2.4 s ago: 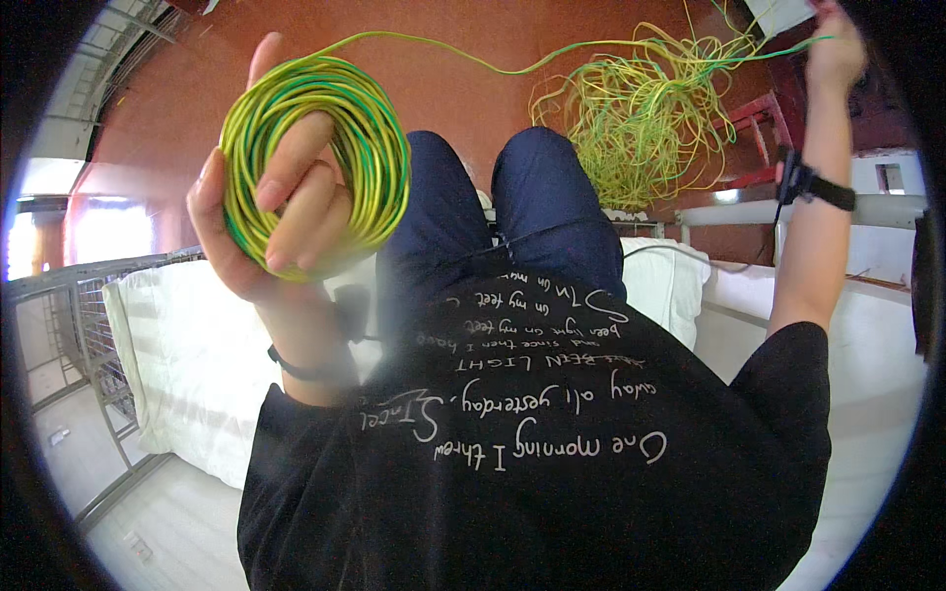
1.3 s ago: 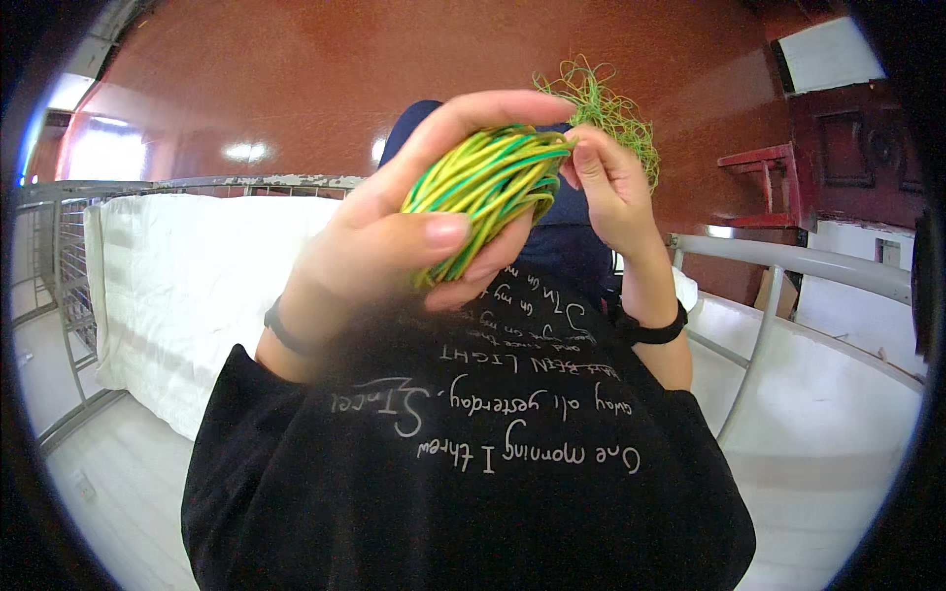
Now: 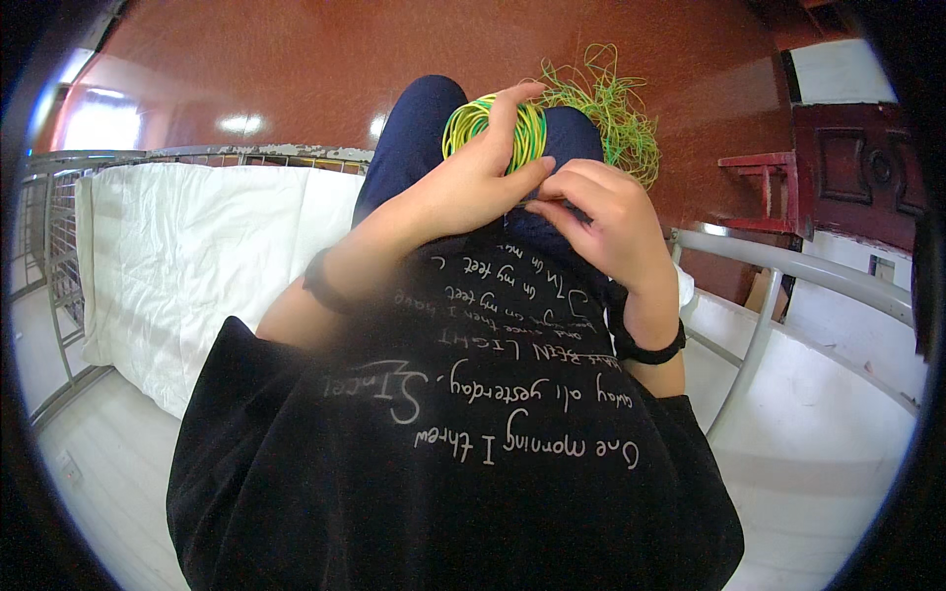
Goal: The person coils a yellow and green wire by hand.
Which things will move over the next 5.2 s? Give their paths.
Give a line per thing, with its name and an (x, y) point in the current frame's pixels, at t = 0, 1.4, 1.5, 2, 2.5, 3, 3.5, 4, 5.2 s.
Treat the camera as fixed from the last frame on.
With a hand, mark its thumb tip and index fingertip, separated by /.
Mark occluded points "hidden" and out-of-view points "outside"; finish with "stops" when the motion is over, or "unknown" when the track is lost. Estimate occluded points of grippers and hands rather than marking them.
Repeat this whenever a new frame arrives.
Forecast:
yellow and green wire coil: (495, 136) (353, 71) (297, 37) (375, 20) (466, 91) (530, 150) (587, 182) (587, 192) hidden
tangled bundle of yellow and green wire: (609, 115) (609, 115) (609, 115) (609, 115) (609, 115) (609, 115) (609, 115) (609, 115) (661, 132)
left hand: (549, 166)/(541, 95) outside outside outside (506, 99)/(496, 67) (559, 173)/(564, 160) (602, 212)/(621, 181) (610, 208)/(627, 179) unknown
right hand: (539, 211)/(550, 194) (590, 161)/(589, 162) (584, 162)/(580, 167) (575, 232)/(588, 234) (617, 197)/(620, 195) (645, 178)/(646, 175) (635, 170)/(637, 165) (610, 170)/(603, 175) (582, 128)/(586, 112)

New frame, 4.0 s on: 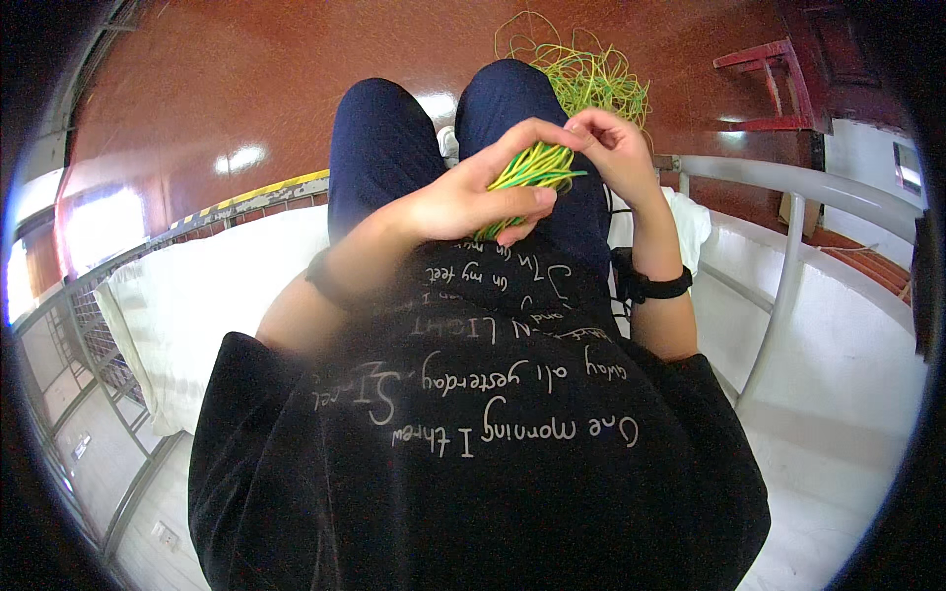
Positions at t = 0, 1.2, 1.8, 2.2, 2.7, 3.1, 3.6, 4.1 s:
yellow and green wire coil: (528, 180) hidden outside outside (228, 25) (275, 27) (285, 34) (260, 21)
tangled bundle of yellow and green wire: (588, 84) (597, 79) (578, 79) (584, 75) (576, 64) (555, 53) (561, 57) (552, 56)
right hand: (570, 128)/(564, 133) (540, 78)/(540, 58) (574, 61)/(576, 60) (640, 47)/(632, 48) (662, 34)/(652, 32) (554, 46)/(555, 38) (516, 49)/(535, 37) (502, 76)/(511, 61)

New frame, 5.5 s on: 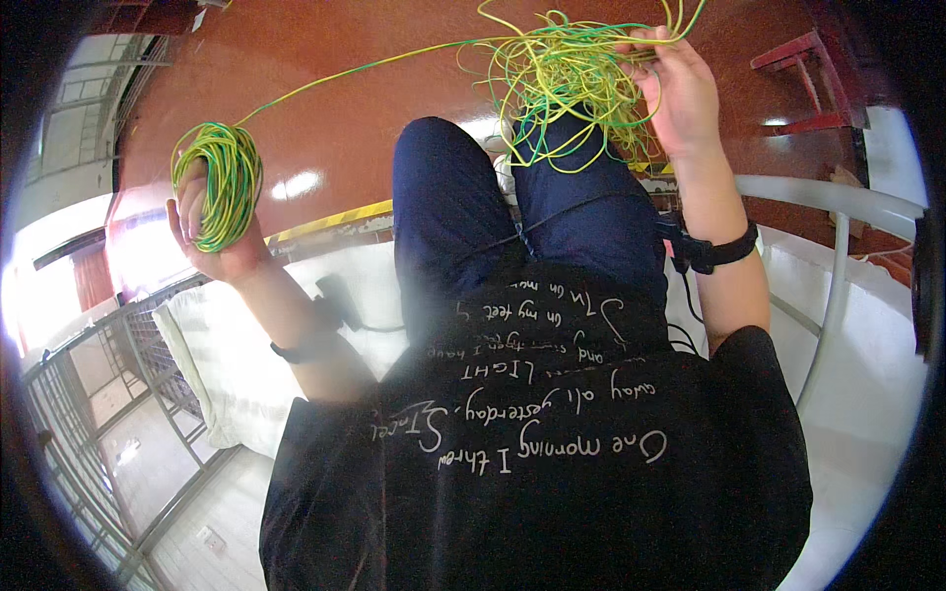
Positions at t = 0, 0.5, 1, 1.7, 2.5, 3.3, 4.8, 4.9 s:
yellow and green wire coil: (219, 185) (189, 250) (197, 328) (232, 324) (239, 318) (285, 364) (568, 194) (651, 113)
tangled bundle of yellow and green wire: (569, 81) (571, 104) (563, 104) (575, 101) (576, 102) (539, 121) (586, 94) (557, 121)
left hand: (165, 207)/(174, 205) (126, 313)/(128, 272) (157, 435)/(117, 375) (187, 401)/(148, 294) (188, 375)/(161, 274) (254, 400)/(236, 292) (486, 213)/(497, 189) (474, 206)/(483, 193)
right hand: (663, 37)/(648, 30) (625, 133)/(626, 124) (662, 153)/(606, 88) (618, 101)/(610, 112) (685, 119)/(683, 175) (593, 348)/(519, 27) (584, 197)/(570, 155) (687, 105)/(670, 61)

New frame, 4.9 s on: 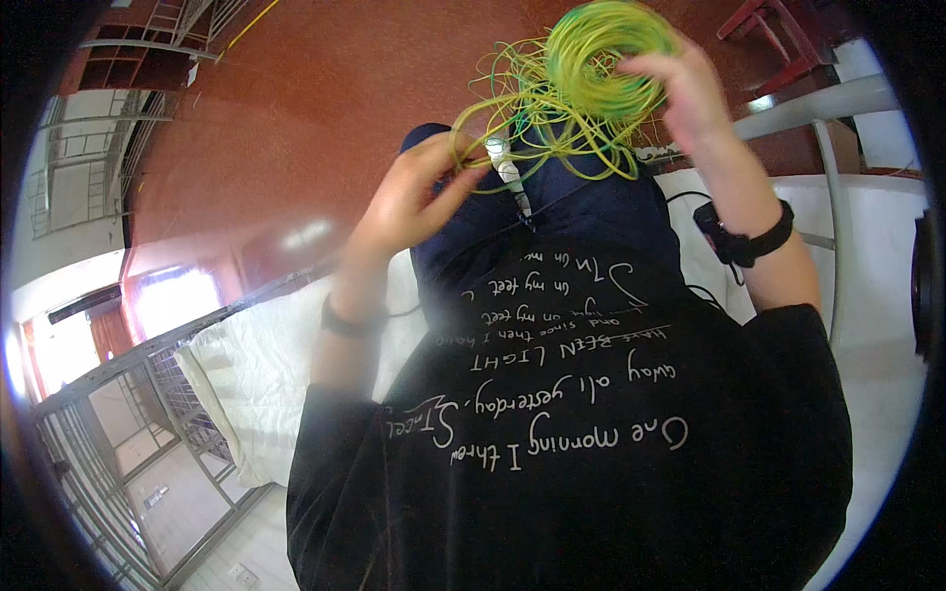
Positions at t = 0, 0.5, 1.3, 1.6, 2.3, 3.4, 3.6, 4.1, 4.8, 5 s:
yellow and green wire coil: (610, 62) (824, 62) (804, 73) (814, 98) (839, 78) (793, 61) (787, 70) (758, 87) (784, 32) (839, 52)
tangled bundle of yellow and green wire: (540, 103) (560, 94) (584, 89) (587, 99) (555, 87) (464, 99) (485, 100) (512, 86) (488, 80) (476, 46)
left hand: (477, 171)/(483, 159) (450, 191)/(456, 186) (530, 129)/(558, 121) (604, 73)/(637, 59) (534, 26)/(537, 18) (260, 160)/(266, 157) (312, 181)/(309, 160) (519, 68)/(540, 43) (454, 36)/(457, 18) outside
right hand: (636, 45)/(614, 18) (841, 68)/(808, 33) (793, 60)/(749, 22) (798, 78)/(766, 49) (833, 61)/(814, 40) (787, 31)/(775, 33) (777, 43)/(762, 35) (745, 75)/(711, 39) (774, 2)/(764, 0) unknown

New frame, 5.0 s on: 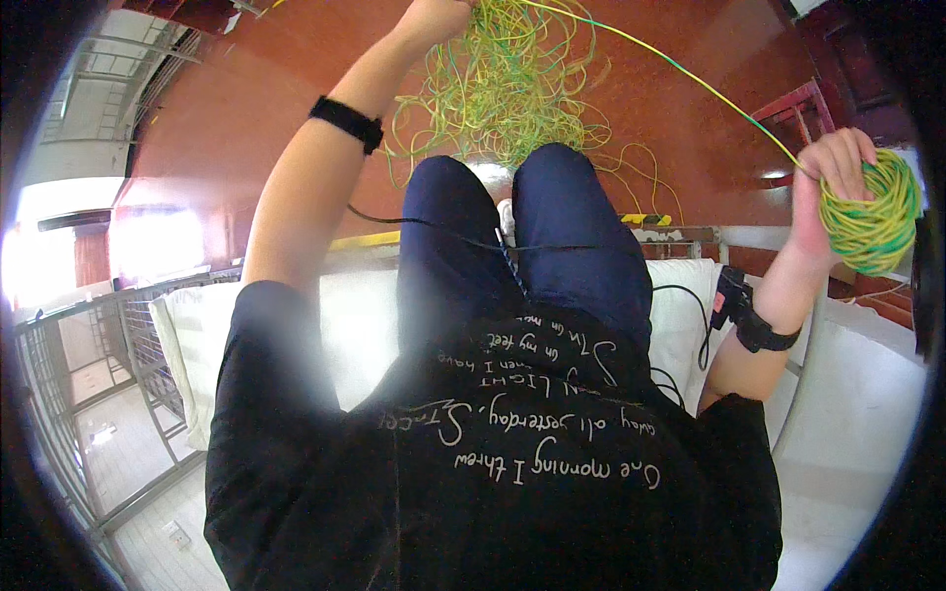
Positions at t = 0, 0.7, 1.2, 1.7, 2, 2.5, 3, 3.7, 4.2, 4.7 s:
yellow and green wire coil: (872, 211) (856, 264) (847, 284) (837, 278) (807, 283) (585, 243) (570, 212) (605, 192) (601, 208) (528, 156)
tangled bundle of yellow and green wire: (506, 86) (499, 127) (509, 129) (509, 119) (510, 108) (544, 121) (561, 110) (546, 128) (541, 126) (618, 160)
left hand: (463, 2)/outside (470, 109)/(449, 120) (472, 109)/(476, 119) (473, 93)/(472, 99) (454, 40)/(463, 53) (553, 98)/(559, 101) (555, 124)/(551, 129) (613, 299)/(633, 213) (589, 258)/(629, 178) (526, 143)/(528, 93)
right hand: (878, 168)/(871, 164) (883, 242)/(874, 210) (873, 263)/(868, 224) (849, 265)/(852, 222) (811, 276)/(817, 227) (606, 240)/(573, 176) (583, 212)/(565, 128) (618, 193)/(659, 124) (588, 239)/(637, 126) (589, 220)/(655, 106)

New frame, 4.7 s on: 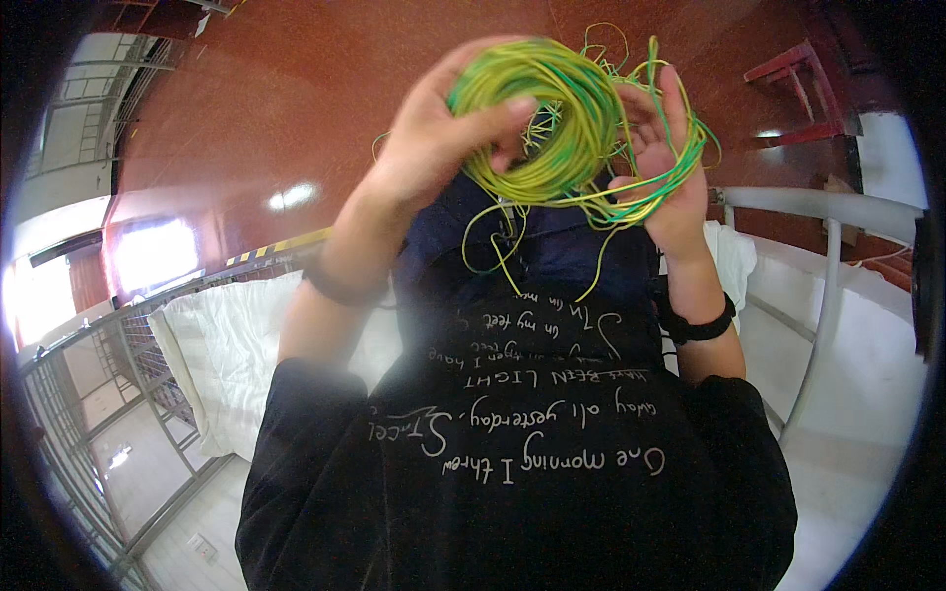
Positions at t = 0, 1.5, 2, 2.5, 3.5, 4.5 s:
yellow and green wire coil: (535, 121) (234, 173) (204, 188) (200, 228) (165, 300) (171, 285)
tangled bundle of yellow and green wire: (628, 126) (521, 49) outside (510, 81) (498, 99) (495, 105)
left hand: (533, 106)/(531, 54) (210, 178)/(211, 184) (175, 206)/(184, 222) (168, 243)/(177, 262) (127, 338)/(135, 344) (141, 313)/(148, 324)
right hand: (602, 189)/(667, 68) outside unknown

